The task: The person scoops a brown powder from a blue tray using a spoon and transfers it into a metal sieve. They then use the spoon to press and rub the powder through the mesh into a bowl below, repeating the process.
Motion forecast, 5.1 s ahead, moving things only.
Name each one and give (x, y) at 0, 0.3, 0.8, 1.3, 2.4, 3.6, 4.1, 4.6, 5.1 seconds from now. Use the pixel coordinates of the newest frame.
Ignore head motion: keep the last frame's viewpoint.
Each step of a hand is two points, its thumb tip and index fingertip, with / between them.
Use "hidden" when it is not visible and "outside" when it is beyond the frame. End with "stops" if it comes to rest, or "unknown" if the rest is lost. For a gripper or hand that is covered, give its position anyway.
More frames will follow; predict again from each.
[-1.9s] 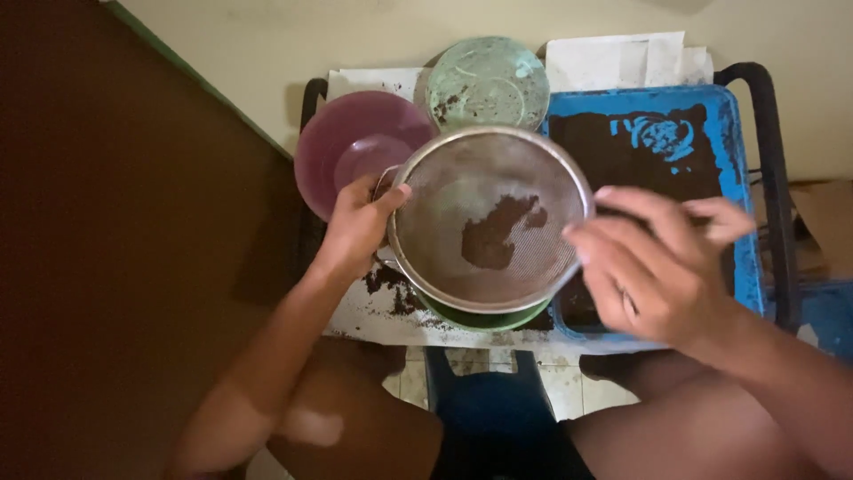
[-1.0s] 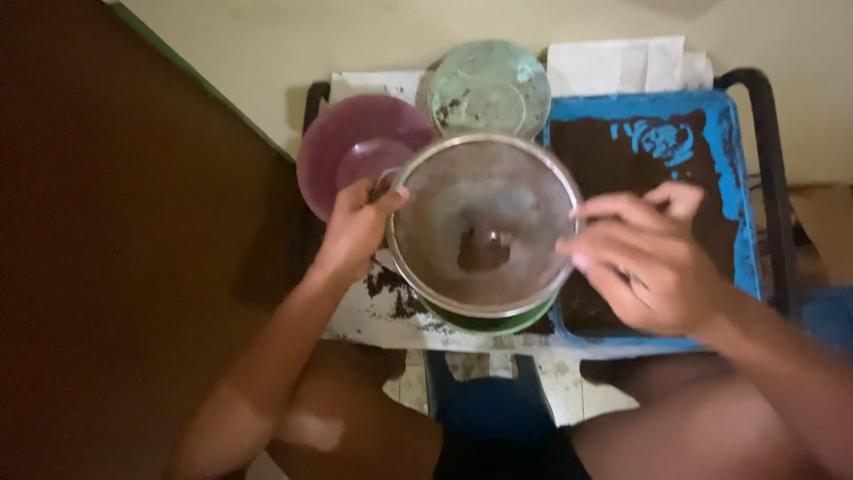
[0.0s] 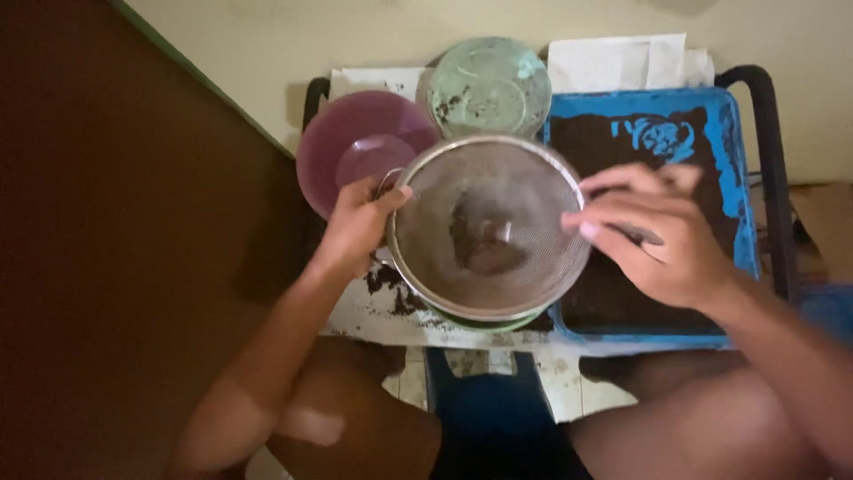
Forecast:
metal spoon: (562, 224) (563, 226) (559, 231) (582, 197) (554, 215) (589, 213) (576, 213) (587, 210) (565, 219)
right hand: (584, 230)/(571, 230) (586, 234)/(571, 234) (581, 240)/(563, 238) (595, 198)/(579, 195) (573, 232)/(555, 222) (604, 216)/(592, 216) (598, 221)/(581, 216) (619, 223)/(601, 220) (587, 227)/(570, 227)

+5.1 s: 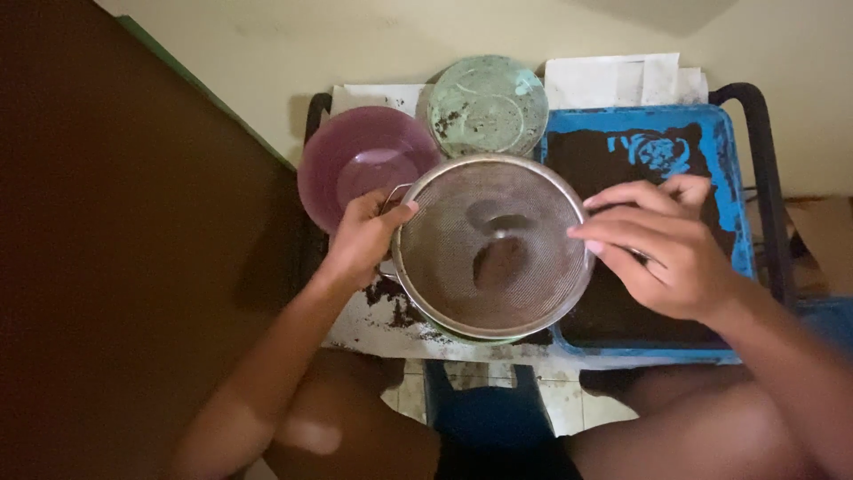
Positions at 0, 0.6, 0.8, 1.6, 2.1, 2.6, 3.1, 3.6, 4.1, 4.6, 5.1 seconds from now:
metal spoon: (568, 232) (581, 210) (561, 245) (573, 230) (578, 198) (563, 213) (565, 238) (577, 241) (572, 236) (565, 244) (570, 214)
right hand: (589, 240)/(573, 240) (598, 221)/(585, 214) (584, 258)/(565, 251) (595, 238)/(580, 240) (594, 215)/(584, 209) (585, 225)/(570, 221) (589, 247)/(572, 245) (598, 250)/(583, 248) (594, 242)/(579, 241) (588, 250)/(570, 251) (591, 221)/(575, 222)

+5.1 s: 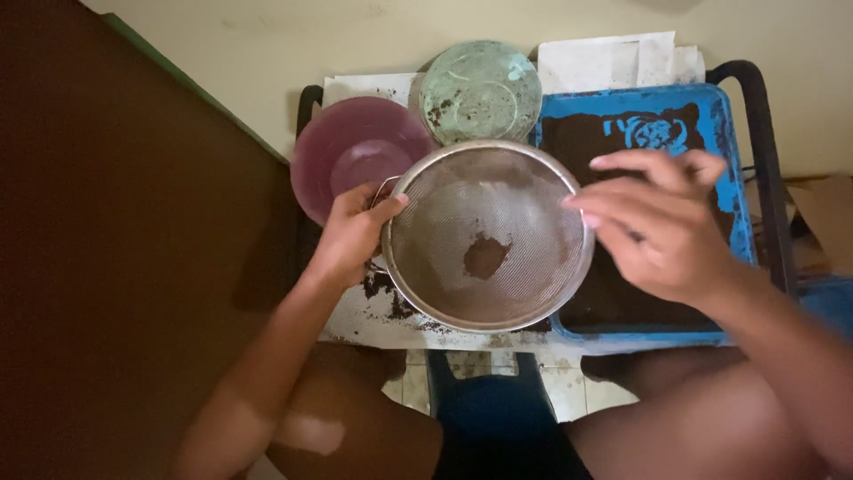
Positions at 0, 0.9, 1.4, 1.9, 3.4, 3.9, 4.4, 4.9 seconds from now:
round metal mesh sieve: (488, 236) (490, 236) (491, 236) (491, 236) (489, 238) (486, 223) (485, 213) (483, 211)
metal spoon: (565, 203) (556, 195) (567, 209) (558, 218) (556, 234) (563, 216) (553, 248) (561, 228)
left hand: (397, 201)/(403, 191) (397, 200)/(405, 194) (397, 201)/(404, 191) (399, 200)/(404, 190) (397, 200)/(404, 193) (394, 194)/(399, 181) (391, 191)/(392, 177) (390, 193)/(389, 175)
right hand: (586, 209)/(570, 210) (577, 213)/(559, 205) (602, 219)/(586, 208) (576, 230)/(556, 222) (585, 243)/(565, 241) (577, 224)/(560, 234) (585, 267)/(564, 263) (579, 228)/(566, 236)

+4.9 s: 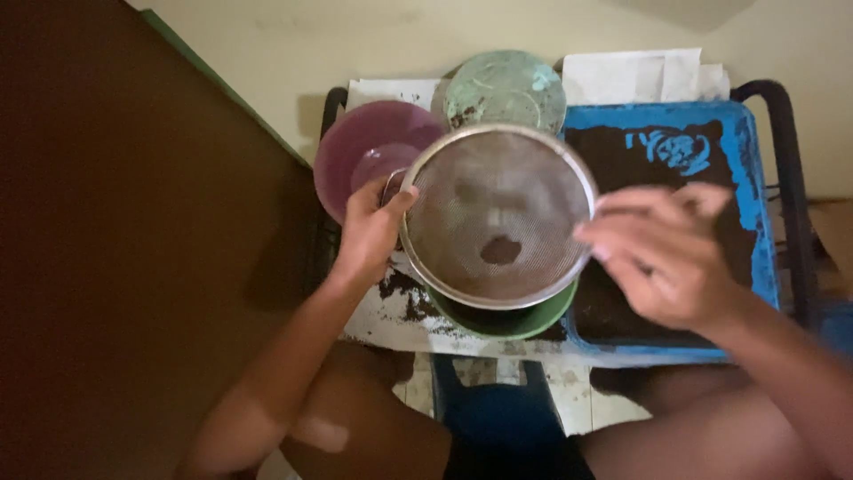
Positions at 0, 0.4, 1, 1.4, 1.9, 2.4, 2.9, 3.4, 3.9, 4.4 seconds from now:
round metal mesh sieve: (498, 217) (502, 227) (497, 246) (505, 241) (505, 227) (503, 227) (508, 231) (503, 233) (503, 226) (508, 223)
metal spoon: (576, 233) (592, 222) (613, 189) (583, 232) (602, 218) (595, 210) (602, 225) (596, 225) (588, 242) (600, 220)
left hand: (409, 196)/(408, 179) (414, 203)/(417, 185) (420, 210)/(423, 202) (420, 209)/(427, 202) (417, 204)/(422, 197) stops
right hand: (594, 234)/(581, 240) (603, 230)/(585, 226) (637, 210)/(622, 201) (602, 252)/(587, 244) (622, 227)/(604, 222) (613, 226)/(599, 214) (627, 233)/(609, 233) (621, 239)/(605, 234) (617, 258)/(597, 250) (619, 234)/(607, 228)

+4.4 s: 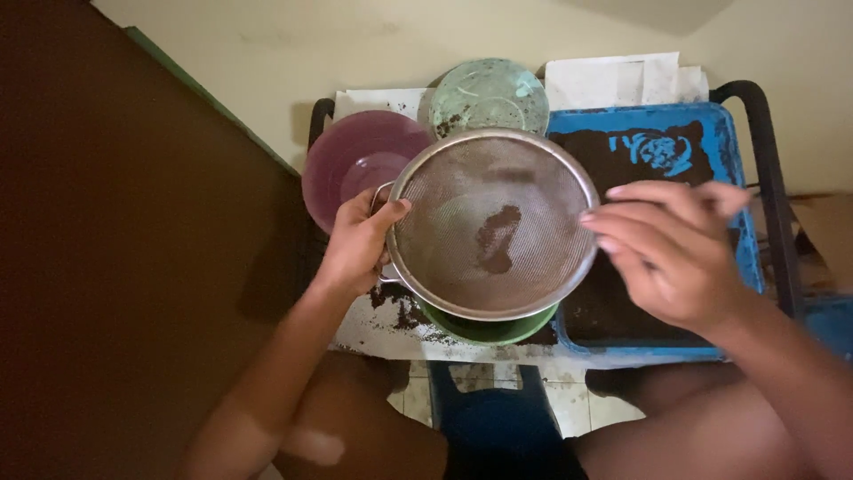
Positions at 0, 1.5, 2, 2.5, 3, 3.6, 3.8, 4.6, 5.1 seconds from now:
metal spoon: (581, 217) (573, 228) (582, 198) (564, 261) (554, 253) (599, 210) (585, 217) (587, 210) (579, 226)
right hand: (601, 230)/(588, 224) (596, 245)/(578, 235) (596, 218)/(586, 211) (595, 272)/(569, 269) (572, 274)/(556, 261) (619, 229)/(608, 222) (607, 227)/(594, 222) (596, 226)/(587, 220) (615, 256)/(600, 247)

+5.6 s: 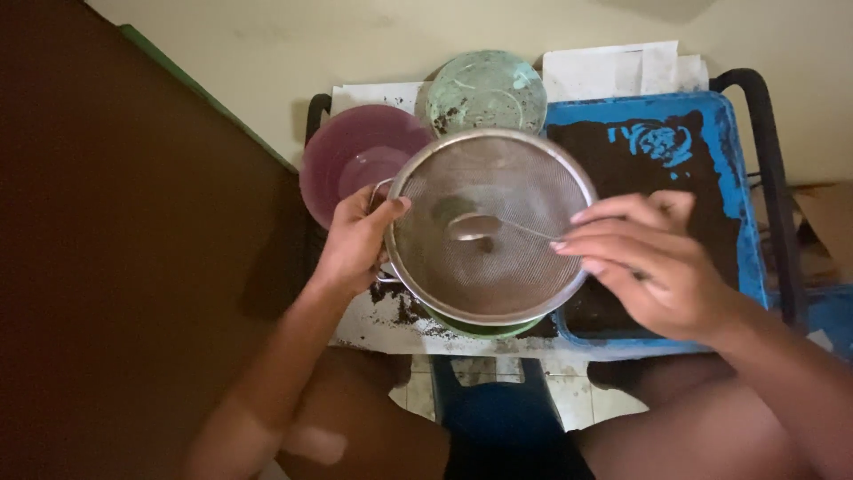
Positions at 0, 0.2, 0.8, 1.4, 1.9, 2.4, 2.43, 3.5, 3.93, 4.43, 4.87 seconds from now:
round metal mesh sieve: (492, 228) (497, 226) (493, 226) (483, 226) (482, 214) (481, 235) (480, 234) (484, 241) (474, 244) (449, 243) (438, 231)
metal spoon: (553, 241) (611, 191) (591, 196) (578, 206) (574, 253) (595, 211) (596, 210) (550, 239) (589, 188) (720, 131) (743, 124)
left hand: (400, 206)/(407, 197) (402, 205)/(409, 194) (397, 204)/(405, 194) (396, 207)/(402, 199) (397, 198)/(397, 201) (402, 218)/(397, 216) (400, 218)/(396, 216) (407, 220)/(406, 200) (401, 220)/(393, 203) (377, 214)/(378, 209) (364, 215)/(350, 190)
right hand: (580, 266)/(563, 256) (636, 221)/(626, 210) (608, 211)/(597, 208) (595, 220)/(582, 218) (582, 253)/(573, 254) (611, 230)/(596, 224) (610, 234)/(594, 226) (562, 242)/(550, 238) (610, 199)/(600, 197) (736, 131)/(726, 135) (760, 130)/(751, 127)

